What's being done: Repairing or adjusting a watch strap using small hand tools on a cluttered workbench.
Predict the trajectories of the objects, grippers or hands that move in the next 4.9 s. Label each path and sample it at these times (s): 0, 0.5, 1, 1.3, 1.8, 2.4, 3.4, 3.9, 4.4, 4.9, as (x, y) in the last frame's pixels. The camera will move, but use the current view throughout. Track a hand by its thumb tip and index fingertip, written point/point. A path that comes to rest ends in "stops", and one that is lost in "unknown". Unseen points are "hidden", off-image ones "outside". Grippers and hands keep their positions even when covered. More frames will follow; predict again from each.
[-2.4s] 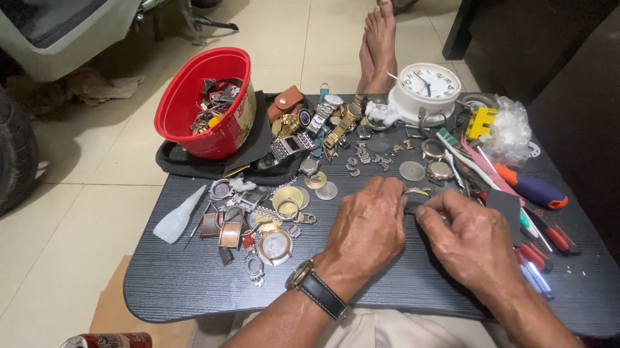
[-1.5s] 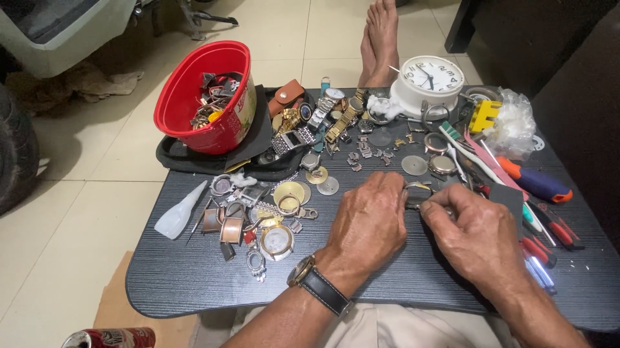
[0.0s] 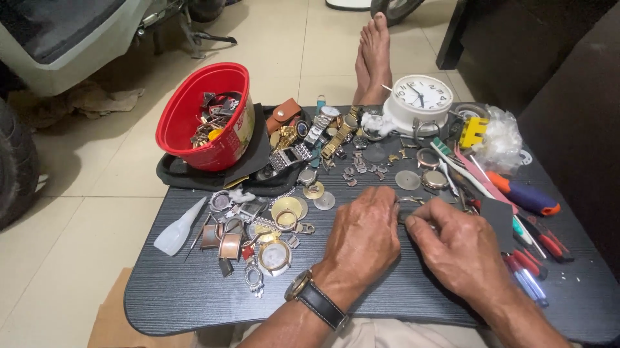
dark round watch case: (406, 210) (400, 199) (401, 200) (398, 201) (399, 202) (395, 197) (397, 198) (401, 197) (402, 200) (403, 205)
left hand: (392, 207)/(390, 214) (389, 206)/(387, 207) (384, 207)/(383, 204) (386, 209)/(387, 193) (386, 204)/(391, 193) (386, 202)/(388, 195) (389, 204)/(390, 195) (393, 204)/(395, 193) (393, 205)/(396, 196) (394, 210)/(396, 199)
right hand: (412, 225)/(416, 234) (423, 216)/(421, 205) (428, 200)/(425, 184) (414, 205)/(410, 188) (438, 194)/(433, 191) (415, 205)/(412, 202) (418, 207)/(418, 215) (421, 207)/(419, 216) (421, 212)/(421, 220) (423, 214)/(421, 223)

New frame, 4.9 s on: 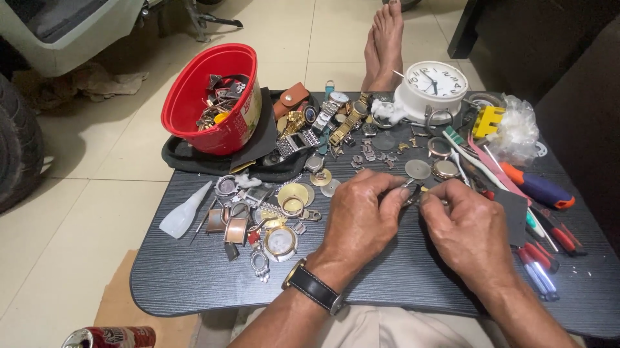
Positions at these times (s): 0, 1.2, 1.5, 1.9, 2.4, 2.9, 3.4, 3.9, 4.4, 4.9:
left hand: (400, 196)/(403, 185) (401, 194)/(403, 187) (400, 194)/(400, 189) (400, 195)/(403, 189) (401, 195)/(404, 191) (402, 196)/(403, 193) (400, 195)/(401, 191) (398, 193)/(397, 190) (399, 194)/(395, 193) (390, 191)/(391, 183)
right hand: (430, 201)/(427, 210) (424, 204)/(423, 210) (428, 204)/(425, 209) (429, 206)/(424, 211) (419, 214)/(417, 222) (430, 208)/(428, 214) (427, 211)/(427, 216) (426, 205)/(428, 210) (427, 210)/(425, 215) (427, 202)/(428, 191)

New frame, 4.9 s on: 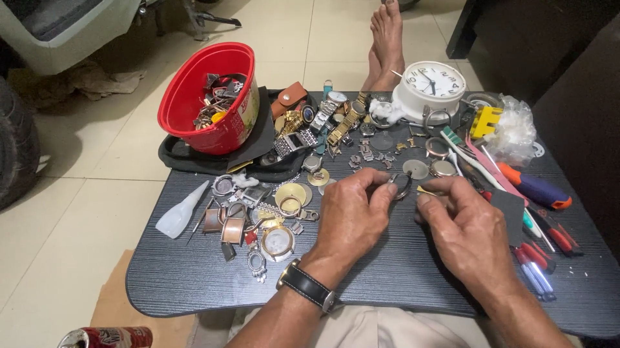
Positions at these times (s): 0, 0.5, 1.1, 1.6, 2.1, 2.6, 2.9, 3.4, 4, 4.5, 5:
right hand: (426, 202)/(427, 191) (423, 194)/(421, 196) (422, 189)/(420, 195) (421, 189)/(422, 195) (419, 192)/(419, 196) (422, 191)/(422, 192) (419, 193)/(418, 198) (416, 198)/(416, 202) (418, 196)/(412, 195) (416, 196)/(413, 195) (438, 182)/(436, 184)

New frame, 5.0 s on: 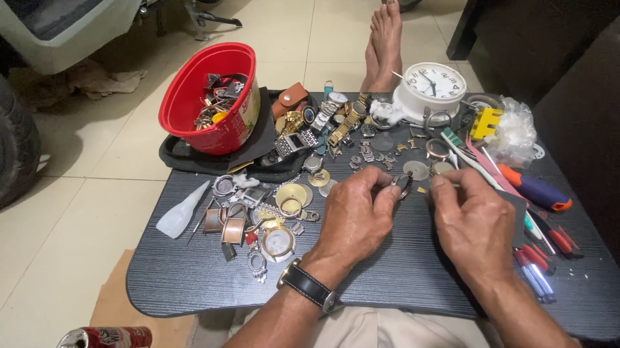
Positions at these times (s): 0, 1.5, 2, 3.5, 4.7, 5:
dark round watch case: (403, 185) (401, 185) (401, 182) (395, 192) (395, 188) (389, 185)
left hand: (394, 193)/(391, 194) (392, 191)/(391, 186) (392, 190)/(391, 185) (387, 189)/(388, 170) (385, 191)/(391, 176) (380, 185)/(385, 172)
right hand: (439, 183)/(437, 185) (417, 197)/(415, 204) (413, 197)/(414, 204) (422, 189)/(428, 196) (417, 197)/(420, 203) (430, 191)/(428, 191)

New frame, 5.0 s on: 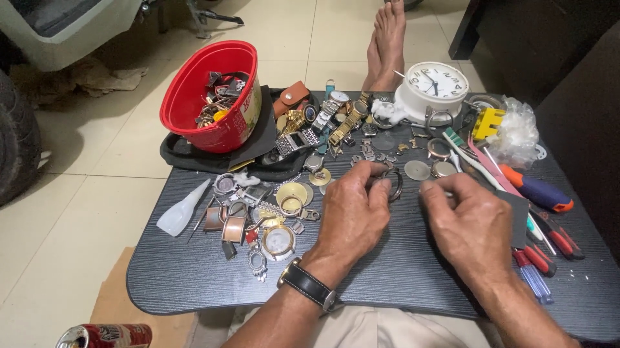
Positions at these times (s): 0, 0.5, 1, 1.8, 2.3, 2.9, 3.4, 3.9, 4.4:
dark round watch case: (390, 185) (405, 196) (411, 203) stops
square-faced watch with silver link band: (296, 140) (296, 140) (311, 137) (330, 132) (379, 181) (383, 192) stops
left hand: (381, 185)/(386, 172) (389, 186)/(393, 175) (314, 140)/(313, 123) (318, 132)/(327, 136) (382, 186)/(373, 173) (386, 195)/(389, 175) stops
right hand: (432, 191)/(430, 191) (408, 200)/(411, 178) (417, 198)/(419, 178) (434, 198)/(436, 176) (413, 201)/(420, 206) (488, 114)/(489, 98) (491, 120)/(502, 117) (479, 119)/(481, 119) (473, 128)/(477, 114)

